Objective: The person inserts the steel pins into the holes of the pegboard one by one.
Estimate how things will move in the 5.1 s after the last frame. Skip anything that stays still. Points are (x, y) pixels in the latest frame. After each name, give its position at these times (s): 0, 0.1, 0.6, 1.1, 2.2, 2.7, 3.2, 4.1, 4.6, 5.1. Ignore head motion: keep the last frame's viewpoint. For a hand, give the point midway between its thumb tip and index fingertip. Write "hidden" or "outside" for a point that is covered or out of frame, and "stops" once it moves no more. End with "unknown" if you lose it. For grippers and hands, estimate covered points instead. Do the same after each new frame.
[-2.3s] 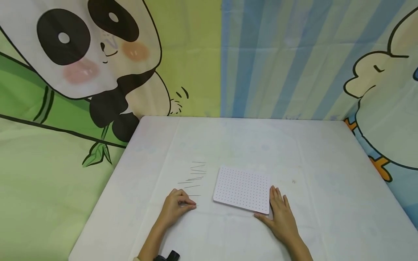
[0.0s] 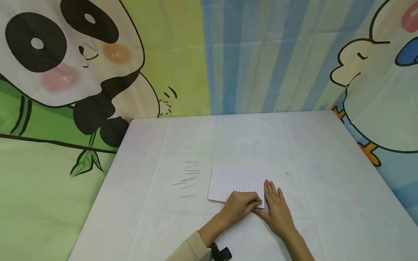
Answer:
thin steel pin: (187, 196) (187, 196) (187, 196) (187, 196) (197, 191) (251, 186) (259, 198) stops
left hand: (260, 204) (260, 204) (252, 201) (191, 193) (197, 191) (250, 185) (259, 196) (258, 200) (202, 185) (189, 187)

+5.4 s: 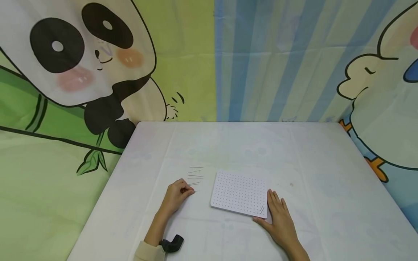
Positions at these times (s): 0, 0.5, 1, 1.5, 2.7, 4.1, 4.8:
thin steel pin: (194, 192) (220, 181) (261, 198) (263, 206) stops
thin steel pin: (183, 188) (183, 188) (183, 188) (183, 188) (183, 188) (222, 184) (263, 197)
left hand: (191, 193) (221, 184) (259, 194) (264, 202) (211, 187) (221, 187) (261, 195)

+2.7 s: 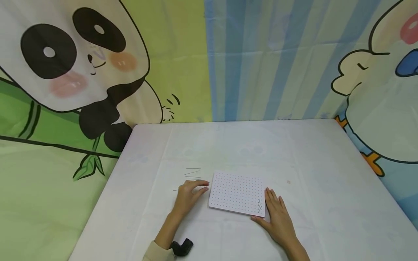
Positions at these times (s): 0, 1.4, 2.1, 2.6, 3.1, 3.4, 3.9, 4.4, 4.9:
thin steel pin: (176, 190) (218, 184) (259, 195) (261, 201) stops
left hand: (207, 187) (217, 187) (258, 194) (261, 199) (261, 201) (254, 197) (199, 184) (191, 186) (191, 186)

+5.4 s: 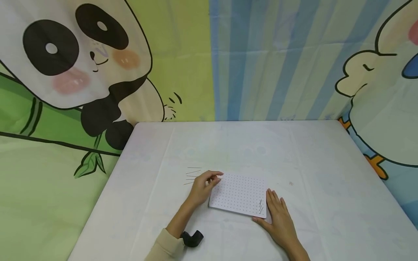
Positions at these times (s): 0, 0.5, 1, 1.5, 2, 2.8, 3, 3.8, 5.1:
thin steel pin: (221, 176) (258, 194) (261, 198) stops
thin steel pin: (187, 183) (187, 183) (187, 183) (187, 183) (187, 183) (194, 181) (194, 181) (225, 177) (261, 196)
left hand: (220, 180) (257, 192) (262, 198) (261, 199) (223, 182) (193, 182) (192, 182) (225, 176) (261, 196)

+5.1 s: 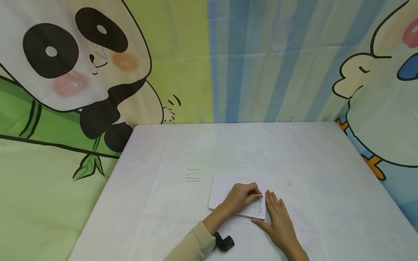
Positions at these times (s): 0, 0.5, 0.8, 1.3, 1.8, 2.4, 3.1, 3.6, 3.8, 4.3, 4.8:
thin steel pin: (193, 181) (193, 181) (194, 181) (196, 181) (197, 177) (243, 180) (260, 192) stops
left hand: (260, 197) (227, 180) (200, 179) (195, 181) (197, 179) (242, 179) (260, 190) (261, 193) (261, 193) (261, 193) (232, 179)

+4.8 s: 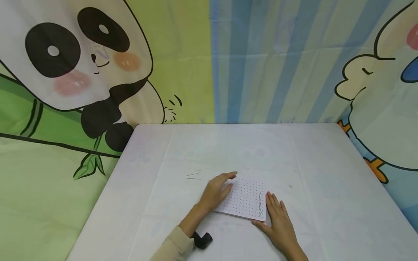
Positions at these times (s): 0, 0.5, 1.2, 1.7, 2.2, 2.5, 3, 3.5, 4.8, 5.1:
thin steel pin: (193, 178) (193, 178) (194, 178) (195, 178) (197, 179) (197, 177) (221, 174) (255, 186) (261, 190) (261, 192)
left hand: (232, 180) (191, 177) (195, 180) (195, 181) (195, 180) (195, 178) (220, 173) (256, 181) (259, 190) (229, 177)

